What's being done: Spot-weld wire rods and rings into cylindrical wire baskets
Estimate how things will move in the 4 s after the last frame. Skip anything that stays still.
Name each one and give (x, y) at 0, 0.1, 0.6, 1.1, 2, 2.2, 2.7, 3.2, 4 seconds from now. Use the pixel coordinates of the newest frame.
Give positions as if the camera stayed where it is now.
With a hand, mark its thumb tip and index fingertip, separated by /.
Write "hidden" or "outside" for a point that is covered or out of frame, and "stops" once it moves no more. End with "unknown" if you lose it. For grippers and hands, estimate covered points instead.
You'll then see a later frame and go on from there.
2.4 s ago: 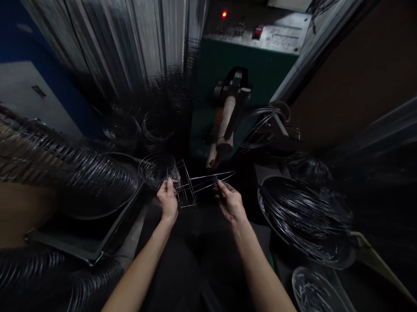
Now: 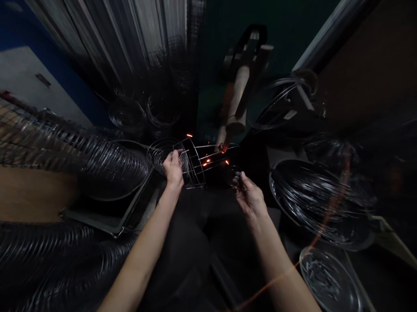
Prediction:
round wire basket: (193, 164) (192, 164) (194, 181) (203, 192) (196, 178) (195, 176) (192, 173) (189, 171) (193, 171)
left hand: (177, 148)/(182, 152) (177, 147)/(182, 152) (187, 210)/(188, 202) (183, 180)/(185, 182) (179, 171)/(176, 186) (177, 169)/(173, 184) (176, 164)/(173, 179) (175, 159)/(173, 172) (177, 156)/(172, 169)
right hand: (239, 170)/(239, 174) (235, 176)/(236, 180) (209, 179)/(208, 182) (296, 241)/(295, 237) (244, 179)/(245, 182) (232, 165)/(233, 168) (225, 161)/(228, 164) (222, 156)/(227, 158) (231, 165)/(235, 167)

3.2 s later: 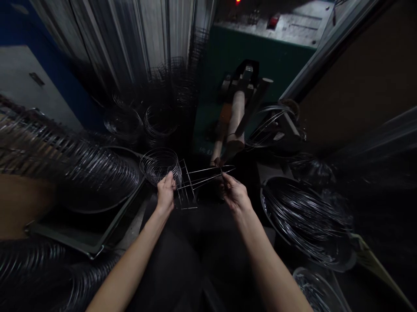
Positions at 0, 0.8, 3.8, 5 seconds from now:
round wire basket: (186, 185) (189, 184) hidden (220, 239)
right hand: (221, 172)/(225, 174) (229, 182)/(233, 184) (319, 227)/(316, 223) (246, 240)/(237, 235)

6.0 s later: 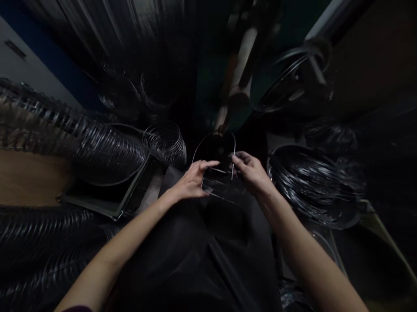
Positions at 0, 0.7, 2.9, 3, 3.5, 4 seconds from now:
round wire basket: (222, 185) (225, 160) (217, 151) stops
left hand: (213, 192)/(218, 166) (213, 170)/(213, 138) unknown
right hand: (232, 157)/(232, 160) (229, 125)/(232, 131) (318, 181)/(318, 178) (325, 189)/(320, 185) (319, 190)/(322, 186) (326, 157)/(320, 167)

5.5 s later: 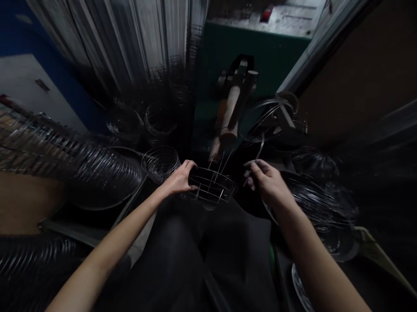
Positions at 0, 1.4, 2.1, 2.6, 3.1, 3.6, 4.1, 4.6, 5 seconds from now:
round wire basket: (210, 186) (207, 177) (209, 175) (210, 180) (204, 208) (207, 242) (209, 244) (212, 241) (213, 243)
curved wire handle: (258, 154) (220, 158) (219, 155) (227, 154) (240, 172) (215, 182) (229, 203) (236, 200) (214, 195)
left hand: (196, 187)/(197, 170) (197, 182)/(197, 162) (198, 180)/(197, 160) (197, 185)/(199, 165) (196, 217)/(207, 211) (184, 225)/(176, 199) (230, 223)/(235, 224) (204, 243)/(199, 245) (198, 216)/(200, 218)
right hand: (245, 162)/(245, 167) (217, 150)/(223, 151) (215, 149)/(222, 151) (228, 137)/(232, 142) (235, 175)/(241, 183) (233, 199)/(230, 199) (226, 190)/(220, 184) (240, 193)/(238, 186) (214, 208)/(212, 208)

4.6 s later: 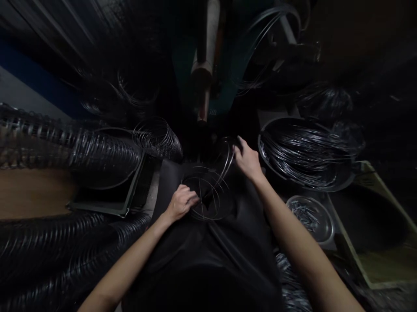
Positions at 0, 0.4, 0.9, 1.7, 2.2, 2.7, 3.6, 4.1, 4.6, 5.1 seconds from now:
round wire basket: (207, 193) (209, 194) (206, 193) (208, 192) (207, 193) (207, 195) (205, 147) (201, 133) stops
curved wire handle: (229, 154) (205, 153) (215, 149) (243, 154) (232, 164) (225, 154) (219, 106) (212, 103) (211, 106) (209, 110)
left hand: (199, 196)/(197, 198) (192, 175)/(196, 177) (206, 171)/(206, 174) (227, 149)/(231, 147) (225, 150)/(229, 152) (198, 211)/(206, 200) (197, 151)/(197, 137) (194, 136)/(192, 122) (192, 133)/(189, 118) (191, 131)/(189, 117)
right hand: (231, 146)/(230, 140) (205, 165)/(206, 166) (217, 165)/(219, 169) (237, 178)/(235, 186) (220, 196)/(219, 199) (216, 186)/(215, 182) (207, 120)/(213, 122) (200, 105)/(209, 107) (198, 103)/(210, 104) (204, 97)/(213, 103)

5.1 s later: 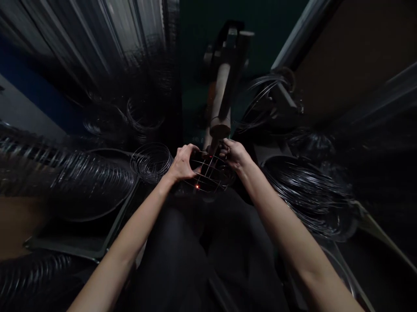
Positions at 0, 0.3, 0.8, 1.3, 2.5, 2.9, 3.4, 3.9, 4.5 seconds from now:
round wire basket: (210, 172) (209, 171) (206, 170) (205, 170) (215, 199) (213, 200) (220, 209) outside outside
curved wire handle: (220, 149) (219, 148) (217, 146) (218, 147) (202, 173) (200, 171) (215, 179) (216, 209) (228, 238)
left hand: (200, 167)/(199, 153) (196, 168)/(195, 153) (193, 166)/(190, 152) (191, 165)/(189, 152) (204, 198)/(207, 193) (196, 196)/(200, 197) (201, 203)/(199, 205) (197, 216)/(196, 218) (203, 248)/(203, 233)
right hand: (217, 137)/(225, 143) (218, 141)/(224, 144) (210, 139)/(219, 142) (209, 142)/(217, 142) (204, 223)/(196, 217) (247, 197)/(237, 177) (239, 186)/(229, 169) (242, 228)/(235, 212) (264, 274)/(255, 246)

